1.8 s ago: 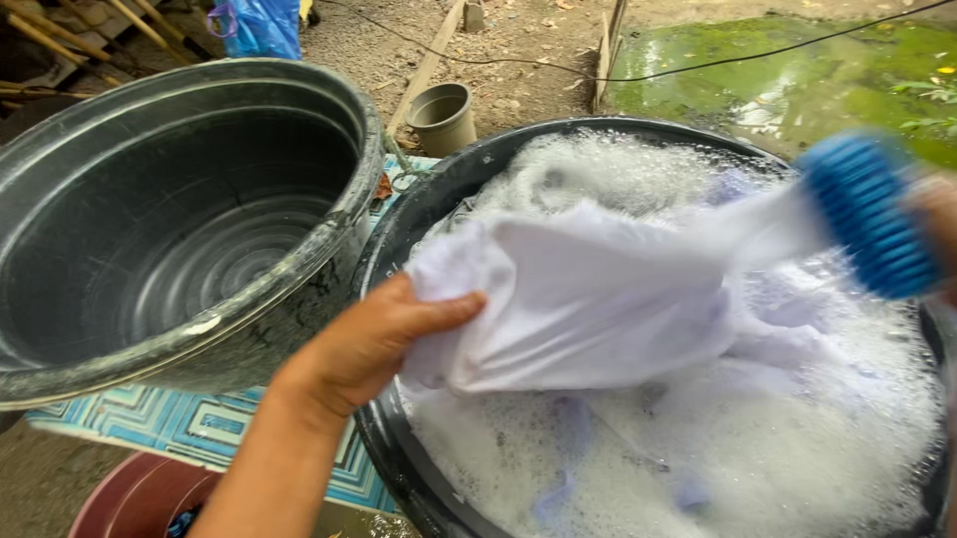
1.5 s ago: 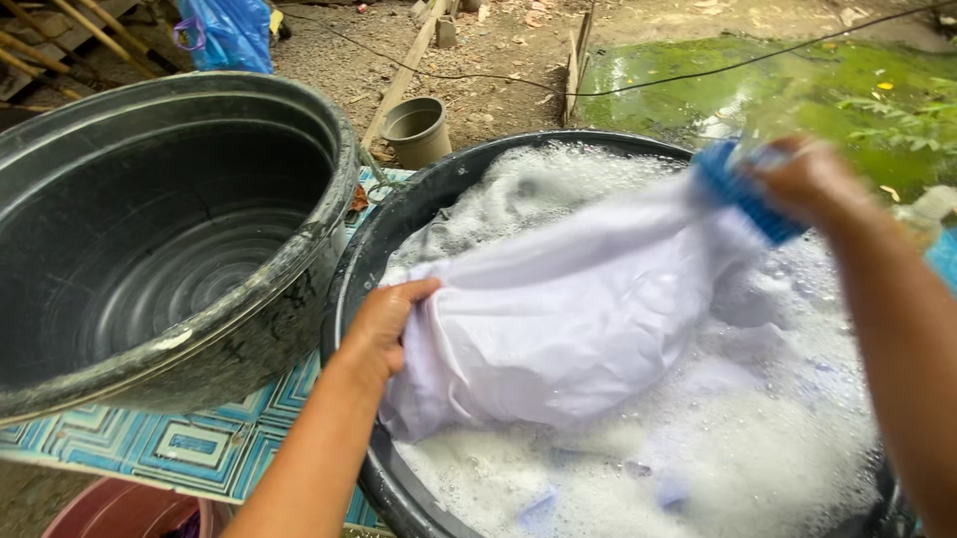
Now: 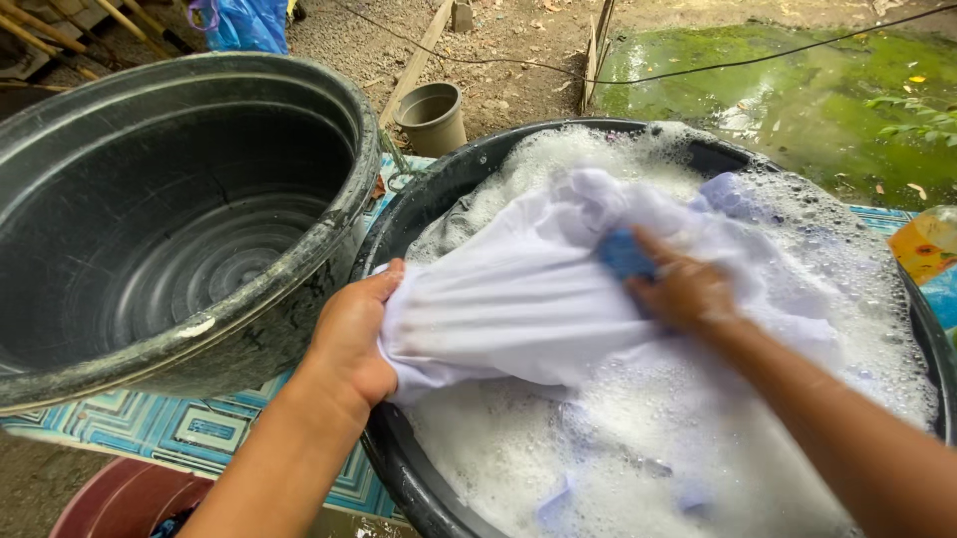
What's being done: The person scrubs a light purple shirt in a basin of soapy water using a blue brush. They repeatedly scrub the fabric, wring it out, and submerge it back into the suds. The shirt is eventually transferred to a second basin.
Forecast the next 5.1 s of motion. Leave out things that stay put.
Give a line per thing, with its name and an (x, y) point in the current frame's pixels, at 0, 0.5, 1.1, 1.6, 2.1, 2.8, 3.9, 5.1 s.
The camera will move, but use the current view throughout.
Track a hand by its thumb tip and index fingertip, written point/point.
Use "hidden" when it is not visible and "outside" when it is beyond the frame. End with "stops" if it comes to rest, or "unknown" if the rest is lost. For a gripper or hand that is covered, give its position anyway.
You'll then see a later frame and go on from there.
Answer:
light purple shirt: (576, 291) (609, 300) (609, 290) (581, 310) (581, 304) (585, 304) (532, 326) (599, 304)
blue scrub brush: (628, 257) (790, 252) (811, 252) (472, 331) (467, 322) (748, 247) (625, 266) (766, 276)
left hand: (400, 265)/(432, 276) (660, 287)/(611, 262) (592, 233)/(593, 244) (435, 357)/(426, 338) (430, 345)/(421, 329) (545, 234)/(540, 231) (419, 350)/(404, 356) (535, 244)/(523, 249)
right hand: (634, 281)/(642, 235) (808, 231)/(810, 228) (841, 233)/(840, 233) (498, 333)/(510, 280) (473, 352)/(478, 289) (768, 219)/(785, 228) (598, 295)/(593, 261) (774, 253)/(795, 256)

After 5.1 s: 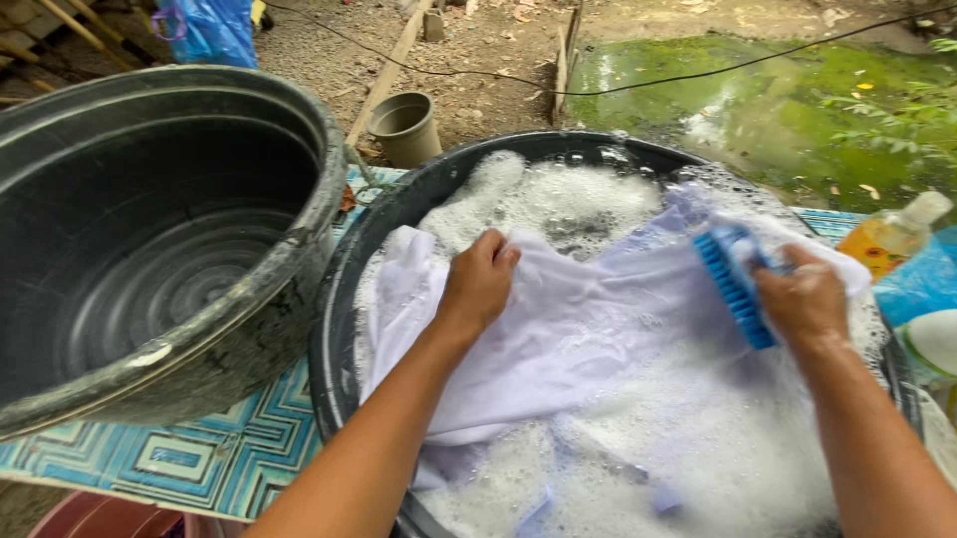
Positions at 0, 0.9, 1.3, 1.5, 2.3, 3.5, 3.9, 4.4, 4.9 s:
light purple shirt: (576, 314) (523, 357) (516, 364) (508, 364) (546, 343) (477, 347) (522, 327) (536, 324) (545, 281)
blue scrub brush: (737, 284) (575, 299) (603, 307) (509, 299) (692, 259) (566, 270) (464, 321) (741, 316) (810, 232)
left hand: (511, 256)/(500, 261) (387, 370)/(374, 361) (383, 379)/(370, 364) (380, 373)/(368, 358) (543, 310)/(522, 305) (363, 347)/(345, 323) (393, 332)/(380, 304) (478, 367)/(444, 305) (442, 161)/(452, 149)
right hand: (743, 262)/(764, 264) (567, 317)/(557, 289) (599, 316)/(590, 298) (522, 326)/(511, 296) (689, 235)/(705, 203) (577, 290)/(570, 273) (503, 337)/(484, 310) (753, 278)/(750, 278) (830, 223)/(819, 225)

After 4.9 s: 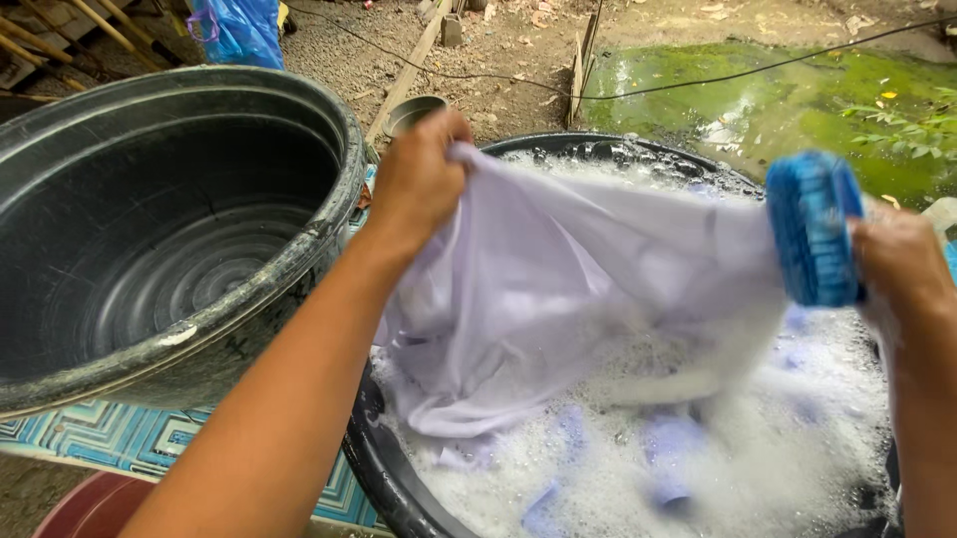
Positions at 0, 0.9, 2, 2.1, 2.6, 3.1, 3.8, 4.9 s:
light purple shirt: (553, 276) (506, 284) (517, 286) (515, 283) (515, 296) (555, 299) (571, 291) (574, 299)
blue scrub brush: (815, 229) (826, 441) stops
left hand: (456, 157)/(466, 146) (477, 455)/(510, 415) (500, 364)/(517, 331) (515, 369)/(520, 354) (633, 304)/(625, 274) (727, 288)/(750, 294) (709, 330)/(730, 332) (450, 286)/(448, 277)
right hand: (838, 224)/(827, 226) (624, 419)/(616, 375) (589, 390)/(593, 353) (608, 386)/(606, 369) (658, 236)/(669, 192) (658, 250)/(654, 236) (639, 229)/(642, 209) (784, 184)/(797, 153)

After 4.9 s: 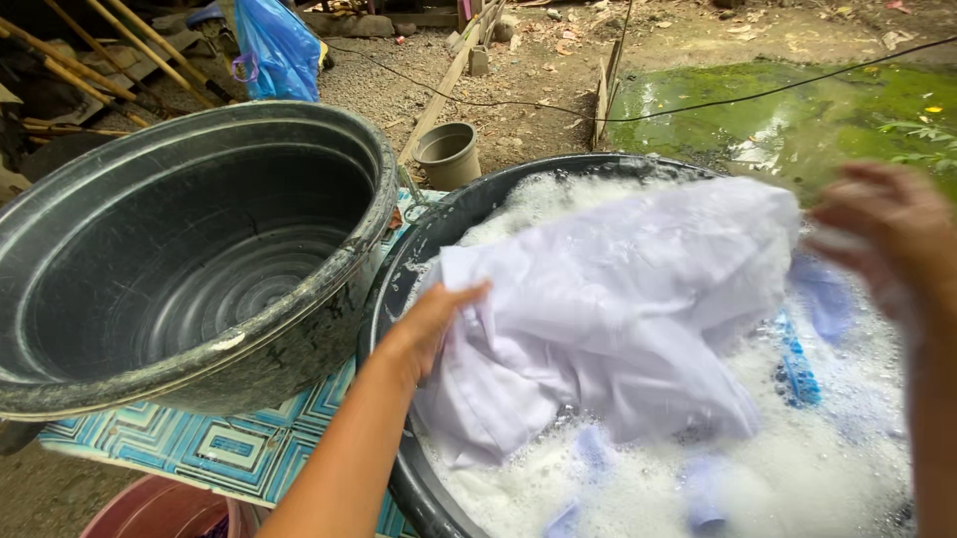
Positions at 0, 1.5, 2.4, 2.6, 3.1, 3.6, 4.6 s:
light purple shirt: (606, 306) (571, 270) (640, 297) (635, 304) (649, 295) (613, 307) (571, 309)
left hand: (486, 289)/(484, 282) (481, 126)/(521, 141) (590, 345)/(587, 362) (544, 308)/(555, 312) (582, 218)/(616, 222) (526, 201)/(544, 220) (467, 348)/(442, 307)
right hand: (821, 196)/(836, 166) (637, 315)/(631, 307) (603, 366)/(609, 368) (600, 354)/(596, 355) (557, 351)/(557, 350) (711, 242)/(684, 251) (638, 323)/(632, 312)

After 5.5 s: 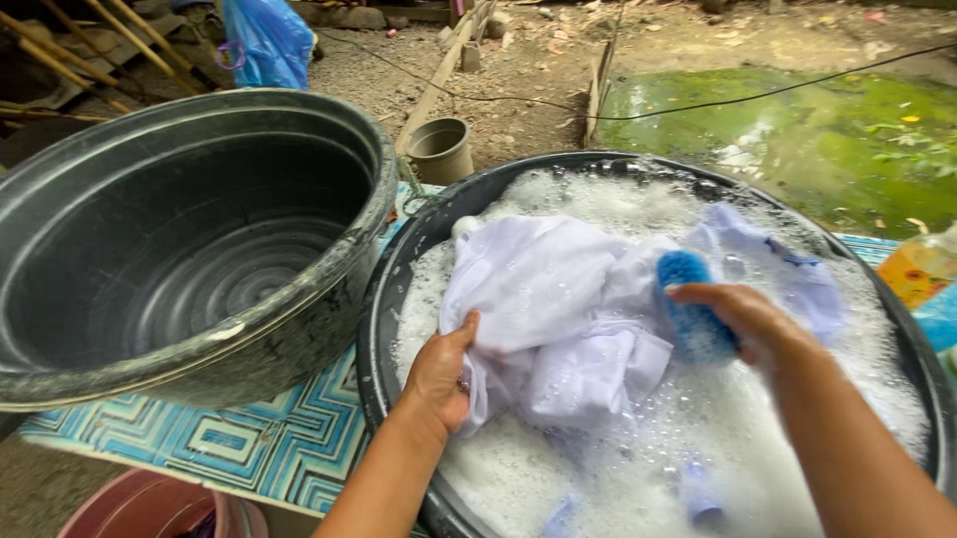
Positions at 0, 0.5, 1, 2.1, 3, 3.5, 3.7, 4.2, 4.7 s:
light purple shirt: (553, 314) (562, 321) (563, 313) (563, 313) (574, 329) (575, 314) (577, 298) (574, 296) (577, 287)
blue scrub brush: (694, 305) (642, 280) (556, 294) (637, 246) (688, 244) (665, 219) (526, 307) (558, 266) (657, 267)
left hand: (472, 311)/(485, 311) (466, 330)/(490, 334) (440, 343)/(476, 342) (457, 306)/(486, 314) (476, 300)/(500, 315) (469, 314)/(504, 320) (464, 312)/(501, 315) (460, 305)/(495, 306) (530, 282)/(535, 309)
right hand: (668, 291)/(673, 299) (636, 315)/(639, 251) (565, 342)/(540, 313) (637, 256)/(629, 238) (675, 234)/(699, 201) (664, 245)/(659, 222) (584, 303)/(570, 284) (547, 363)/(525, 300) (645, 258)/(656, 237)

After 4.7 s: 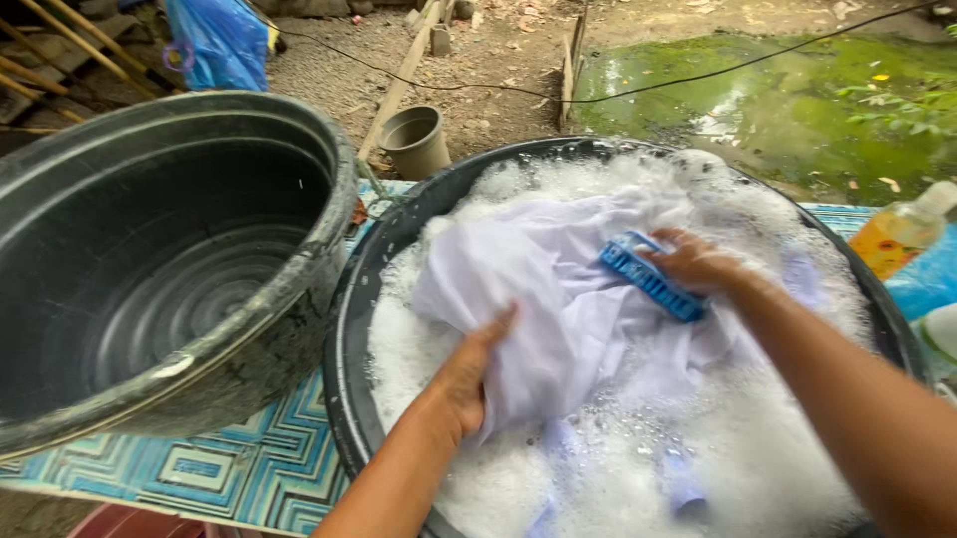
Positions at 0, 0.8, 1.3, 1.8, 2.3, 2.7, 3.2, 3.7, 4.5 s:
light purple shirt: (568, 299) (550, 338) (589, 335) (567, 339) (577, 336) (555, 349) (552, 326) (540, 320) (550, 334)
blue scrub brush: (652, 276) (719, 388) (827, 214) (643, 257) (653, 246) (565, 293) (685, 274) (704, 285) (619, 237)
left hand: (515, 300)/(527, 322) (498, 334)/(507, 338) (445, 318)/(475, 313) (446, 335)/(488, 337) (450, 350)/(493, 354) (438, 350)/(476, 349) (528, 260)/(483, 259) (579, 294)/(575, 297) (548, 359)/(551, 349)
right hand: (643, 256)/(655, 232) (684, 378)/(671, 329) (795, 182)/(814, 163) (636, 274)/(641, 218) (663, 264)/(661, 233) (598, 285)/(597, 241) (668, 265)/(703, 249) (693, 271)/(714, 293) (606, 270)/(622, 228)

